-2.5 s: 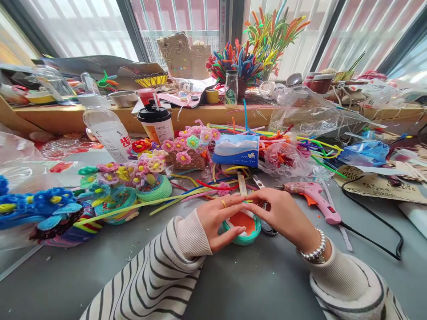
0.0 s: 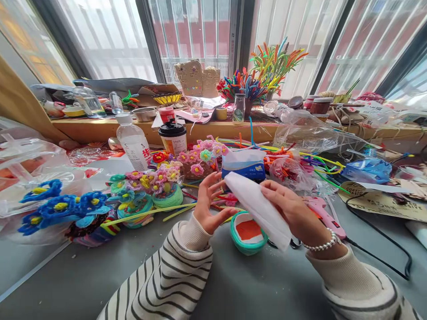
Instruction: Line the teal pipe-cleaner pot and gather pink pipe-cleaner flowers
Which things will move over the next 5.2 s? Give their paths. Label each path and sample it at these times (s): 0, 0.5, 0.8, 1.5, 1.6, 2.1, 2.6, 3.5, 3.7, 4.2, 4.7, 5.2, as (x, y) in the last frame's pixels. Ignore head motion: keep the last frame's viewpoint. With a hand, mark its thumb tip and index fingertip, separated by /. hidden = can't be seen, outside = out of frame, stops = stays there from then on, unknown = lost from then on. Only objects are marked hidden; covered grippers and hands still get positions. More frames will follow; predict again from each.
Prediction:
white tissue: (259, 209) (249, 202) (246, 206) (250, 209) (253, 206) (249, 201) (252, 204) (252, 207) (252, 202) (254, 198) (262, 211) (266, 193)
left hand: (235, 210)/(216, 176) (224, 193)/(213, 181) (225, 194)/(213, 176) (224, 191)/(223, 182) (232, 199)/(228, 190) (233, 200)/(234, 199) (228, 202)/(230, 206) (237, 205)/(232, 196) (232, 201)/(228, 195) (225, 199)/(232, 200) (241, 212)/(249, 211) (247, 216)/(247, 215)
right hand: (264, 191)/(260, 195) (295, 179)/(258, 187) (265, 200)/(254, 196) (274, 199)/(267, 198) (277, 190)/(265, 183) (267, 198)/(257, 191) (279, 194)/(268, 196) (269, 205)/(269, 205) (273, 203)/(270, 200) (279, 200)/(275, 199) (275, 203)/(269, 200) (277, 197)/(273, 198)

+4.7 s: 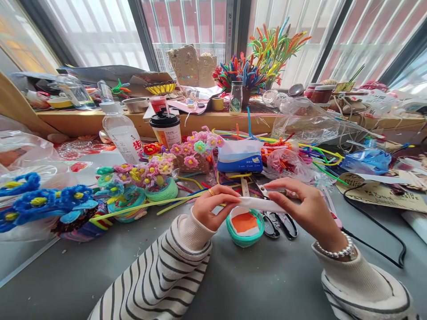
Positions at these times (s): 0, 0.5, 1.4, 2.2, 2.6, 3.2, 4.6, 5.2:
teal pipe-cleaner pot: (245, 226) (246, 225) (243, 219) (242, 220) (243, 221) (243, 220) (236, 195) (236, 194)
white tissue: (257, 204) (260, 185) (259, 189) (241, 208) (244, 207) (244, 204) (238, 187) (239, 188)
left hand: (236, 205)/(244, 203) (242, 209)/(243, 208) (241, 205)/(232, 205) (235, 210)/(231, 206) (234, 207)/(232, 209) (237, 205)/(229, 194) (228, 188)/(225, 190) (229, 186)/(228, 184)
right hand: (271, 195)/(265, 192) (273, 189)/(269, 190) (274, 192)/(267, 190) (247, 202)/(246, 204) (256, 201)/(257, 204) (252, 197)/(252, 200) (239, 185)/(238, 175) (239, 182)/(240, 181)

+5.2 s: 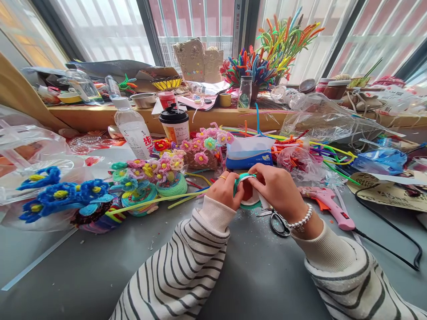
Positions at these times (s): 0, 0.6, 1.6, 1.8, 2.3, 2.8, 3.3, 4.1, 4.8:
teal pipe-cleaner pot: (248, 191) (244, 187) (239, 181) (239, 181) (244, 189) (247, 209) (247, 212) (247, 211) (244, 184)
white tissue: (251, 185) (251, 184) (243, 175) (242, 173) (250, 188) (253, 206) (253, 208) (253, 209) hidden
left hand: (240, 183)/(239, 181) (233, 180)/(232, 178) (229, 181)/(228, 179) (230, 181)/(228, 179) (233, 185)/(229, 185) (242, 196)/(240, 190) (243, 195)/(243, 193) (242, 195)/(240, 197) (246, 180)/(239, 170)
right hand: (251, 179)/(251, 178) (255, 180)/(255, 185) (250, 180)/(253, 187) (249, 178)/(250, 183) (249, 175)/(252, 177) (250, 192)/(251, 193) (253, 192)/(251, 193) (249, 198)/(258, 194) (252, 175)/(252, 174)

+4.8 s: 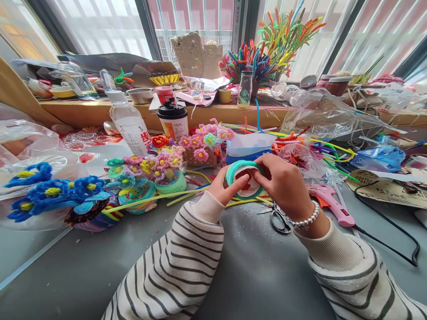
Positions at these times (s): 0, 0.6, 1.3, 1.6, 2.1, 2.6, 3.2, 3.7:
teal pipe-cleaner pot: (244, 180) (242, 179) (240, 180) (240, 182) (240, 179) (236, 180) (240, 180) (243, 194)
left hand: (247, 176)/(240, 167) (238, 169)/(233, 165) (236, 167)/(234, 163) (238, 170)/(237, 164) (238, 170)/(235, 161) (233, 169)/(230, 163) (238, 176)/(233, 162) (238, 185)/(243, 177)
right hand: (253, 172)/(253, 170) (250, 176)/(246, 170) (247, 169)/(240, 164) (247, 172)/(241, 166) (246, 171)/(243, 164) (241, 175)/(245, 167) (247, 171)/(246, 172) (253, 167)/(251, 173)

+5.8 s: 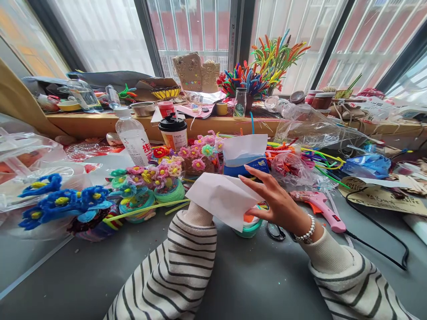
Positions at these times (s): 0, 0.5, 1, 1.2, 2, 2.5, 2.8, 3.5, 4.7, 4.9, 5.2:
white tissue: hidden (247, 190) (254, 195) (255, 197) (245, 194) (254, 189) (245, 183) (247, 184) (249, 184) (251, 182) (245, 191)
right hand: (249, 207)/(242, 179) (269, 179)/(259, 178) (274, 174)/(269, 176) (275, 173)/(270, 172) (268, 179)/(264, 170) (275, 174)/(275, 174) (267, 184)/(261, 177) (270, 176)/(262, 176) (267, 185)/(263, 188) (270, 183)/(259, 184) (255, 192)/(250, 187)

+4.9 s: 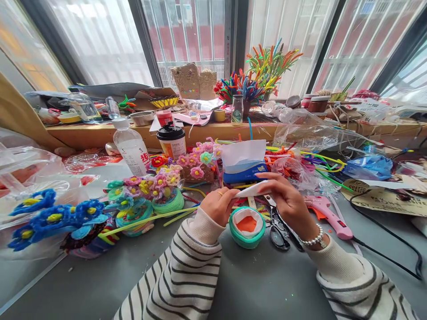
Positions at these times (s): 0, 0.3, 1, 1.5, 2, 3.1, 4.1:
teal pipe-cleaner pot: (247, 228) (247, 228) (251, 230) (251, 228) (252, 224) (255, 228) (255, 228)
white tissue: (252, 189) (247, 199) (256, 212) (251, 211) (250, 212) stops
left hand: (238, 199)/(240, 193) (240, 203)/(241, 197) (245, 214)/(241, 217) (242, 215)/(237, 210) (242, 217)/(233, 211) (247, 215)/(238, 209) (245, 218)/(237, 212)
right hand: (272, 191)/(260, 192) (256, 200)/(251, 195) (269, 202)/(269, 206) (262, 205)/(263, 206) (263, 207)/(261, 209) (256, 209)/(257, 210) (256, 211)/(260, 210)

